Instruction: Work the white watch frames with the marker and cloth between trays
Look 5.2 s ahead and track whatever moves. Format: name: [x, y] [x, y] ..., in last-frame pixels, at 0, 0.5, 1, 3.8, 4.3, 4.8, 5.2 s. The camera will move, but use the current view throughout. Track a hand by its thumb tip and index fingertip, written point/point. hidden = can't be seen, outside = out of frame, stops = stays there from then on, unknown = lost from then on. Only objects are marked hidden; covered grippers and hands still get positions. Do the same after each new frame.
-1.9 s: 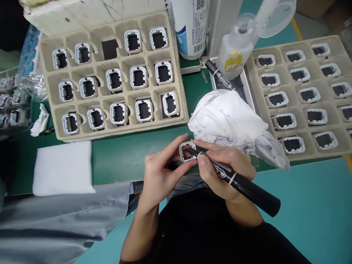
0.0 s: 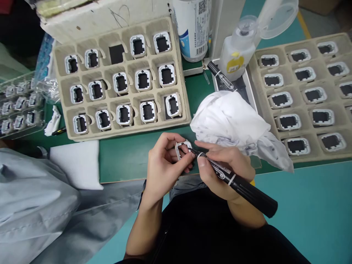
black marker pen: [235, 182] [245, 182] hidden [250, 176] [248, 186] [235, 176] [234, 175]
white watch frame: [183, 150] [183, 148] [179, 147] [112, 54] stops
white watch frame: [137, 46] [137, 46] [137, 46] [123, 17] [188, 146] [190, 148] [191, 148]
left hand: [201, 154]/[184, 143] [204, 155]/[184, 139] [200, 159]/[180, 136] [141, 52]/[136, 24] [201, 158]/[192, 134] [197, 155]/[193, 138] [195, 155]/[193, 138]
right hand: [195, 157]/[203, 165] [203, 157]/[213, 160] unknown

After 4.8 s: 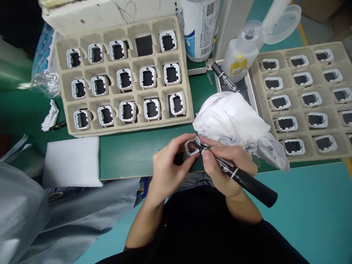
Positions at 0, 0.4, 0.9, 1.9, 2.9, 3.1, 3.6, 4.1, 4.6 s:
black marker pen: [237, 174] [236, 173] [234, 172] [234, 171] [229, 177] [229, 178] [230, 177] [229, 177] [234, 177]

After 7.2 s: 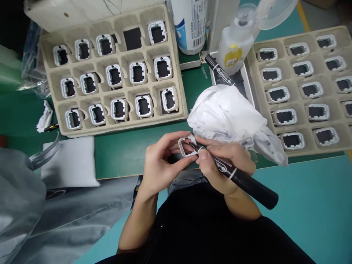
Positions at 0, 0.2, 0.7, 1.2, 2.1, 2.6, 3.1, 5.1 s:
black marker pen: [234, 175] [237, 178] [233, 180] [230, 183] [221, 180] [227, 176] [246, 176] hidden
white watch frame: [188, 145] [187, 145] [186, 144] [181, 144] [185, 143] [188, 143] [136, 67] [126, 36]
white watch frame: [157, 33] [157, 33] [157, 33] [157, 33] [157, 33] [157, 33] [157, 33] [168, 134]
left hand: [202, 160]/[191, 134] [202, 160]/[190, 134] [199, 156]/[189, 135] [192, 154]/[185, 137] [199, 157]/[188, 132] [197, 151]/[192, 132] [160, 83]/[142, 60] [184, 139]/[169, 121]
right hand: [196, 150]/[202, 157] [199, 153]/[203, 159] [196, 154]/[199, 160] [194, 159]/[197, 170] [188, 156]/[192, 161] [196, 153]/[201, 156] [213, 149]/[221, 151] unknown

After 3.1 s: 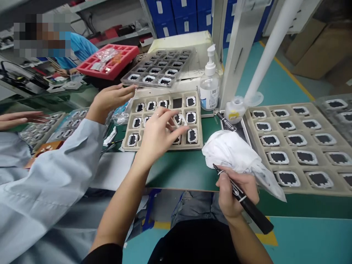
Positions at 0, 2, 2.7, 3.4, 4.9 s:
black marker pen: [244, 199] hidden [230, 187] stops
white watch frame: [178, 120] [174, 104] stops
white watch frame: [191, 101] [190, 156] [200, 168] stops
left hand: [187, 126]/[180, 115] [198, 162]/[188, 149] [202, 174]/[202, 160] stops

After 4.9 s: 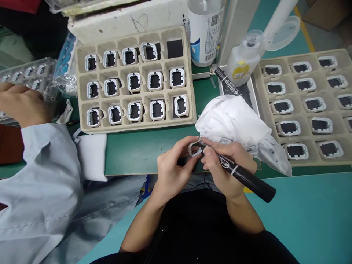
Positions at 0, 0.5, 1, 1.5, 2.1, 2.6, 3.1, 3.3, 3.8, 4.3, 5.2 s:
black marker pen: [237, 171] [230, 177] [231, 178] [229, 178] [233, 177] [232, 175] [238, 178] [234, 178] [233, 176] [234, 176] [236, 178]
left hand: [197, 153]/[198, 139] [197, 153]/[198, 140] [197, 152]/[199, 140] [197, 152]/[199, 139] [197, 153]/[199, 140] [197, 153]/[200, 139] [207, 162]/[195, 137] [208, 161]/[197, 138] [202, 154]/[199, 139] [201, 153]/[200, 139] [206, 160]/[198, 138]
right hand: [202, 149]/[206, 154] [201, 150]/[199, 155] [202, 151]/[199, 154] [201, 152]/[200, 160] [203, 151]/[202, 158] [202, 150]/[202, 155] [202, 153]/[206, 161] [202, 152]/[204, 158] [202, 151]/[204, 156] [203, 149]/[204, 155] [202, 152]/[207, 158]

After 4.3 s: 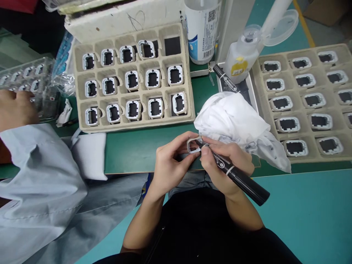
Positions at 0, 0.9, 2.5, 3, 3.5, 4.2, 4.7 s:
black marker pen: [232, 172] [234, 174] hidden [250, 181] [248, 175] stops
white watch frame: [195, 144] [193, 145] [173, 42] [175, 40] [175, 40] hidden hidden
beige tray of watch frames: [132, 80] [132, 80] [132, 80] [132, 80] [135, 80] [72, 51] hidden
left hand: [199, 151]/[198, 137] [204, 157]/[196, 136] [176, 52]/[172, 16] [140, 70]/[142, 56] [134, 124]/[140, 122] outside outside

